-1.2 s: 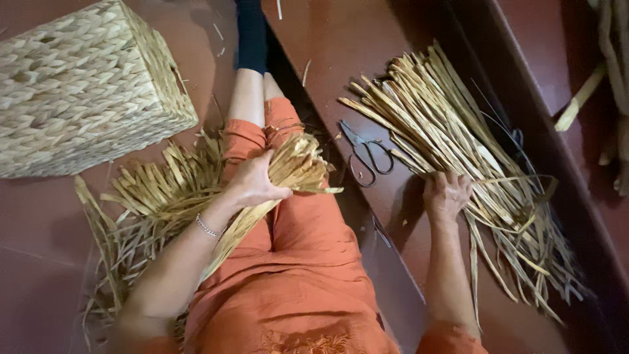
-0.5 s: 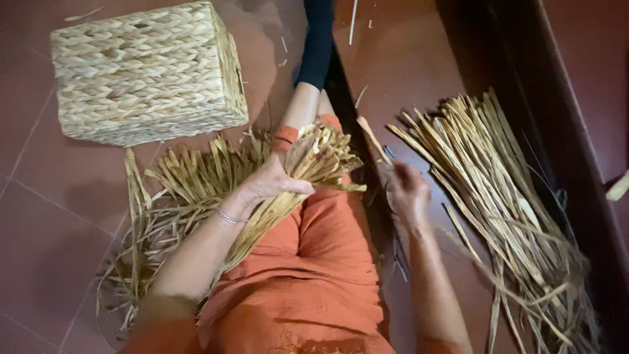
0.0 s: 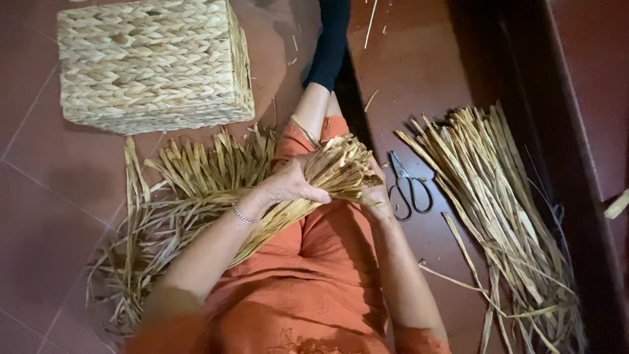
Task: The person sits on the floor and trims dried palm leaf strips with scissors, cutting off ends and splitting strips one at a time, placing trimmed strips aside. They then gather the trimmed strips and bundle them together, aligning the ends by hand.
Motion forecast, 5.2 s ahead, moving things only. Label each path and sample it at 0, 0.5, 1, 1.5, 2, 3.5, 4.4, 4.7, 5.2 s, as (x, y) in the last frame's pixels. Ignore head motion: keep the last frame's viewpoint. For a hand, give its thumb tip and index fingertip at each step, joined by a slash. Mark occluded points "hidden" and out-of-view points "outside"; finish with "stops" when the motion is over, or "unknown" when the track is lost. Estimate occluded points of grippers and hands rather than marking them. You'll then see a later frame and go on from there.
bundle of dried palm leaf strips: (265, 222) (263, 220) (247, 200) (255, 207) (242, 201) (262, 194) stops
single dried palm leaf strip: (383, 211) (376, 201) (373, 198) (353, 210) (346, 179) (362, 190) (362, 192) (365, 180) (367, 174)
left hand: (327, 199)/(336, 169) (330, 197)/(332, 172) (339, 190)/(341, 159) (333, 232)/(349, 204) (345, 196)/(339, 153) (354, 130)/(357, 140) (353, 130)/(358, 138) (364, 145)/(366, 150) (364, 185)/(366, 171)
right hand: (344, 176)/(349, 154) (362, 196)/(358, 192) (381, 221)/(373, 213) (363, 190)/(365, 186) (364, 202)/(361, 194) (353, 224)/(348, 220) (362, 228)/(359, 222) (373, 192)/(373, 183) (371, 176)/(374, 171)

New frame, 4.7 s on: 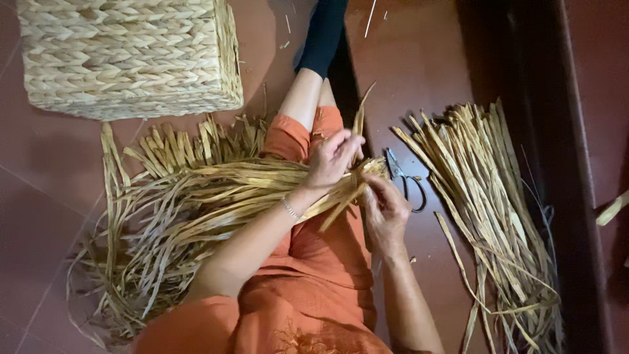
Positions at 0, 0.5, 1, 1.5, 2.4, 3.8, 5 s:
bundle of dried palm leaf strips: (250, 191) (250, 191) (250, 191) (250, 191) (250, 191) (326, 179) (295, 189)
single dried palm leaf strip: (358, 177) (360, 171) (360, 169) (355, 169) (351, 181) (451, 110) (459, 244)
left hand: (357, 139)/(360, 145) (356, 181)/(359, 168) (351, 174)/(348, 157) (348, 176)/(349, 166) (328, 169)/(323, 172) (318, 229)/(308, 138) (319, 182)/(316, 182)
right hand: (365, 189)/(365, 180) (364, 174)/(367, 169) (365, 168)/(369, 161) (361, 176)/(359, 172) (371, 190)/(379, 183) (401, 136)/(391, 115) (336, 203)/(341, 158)

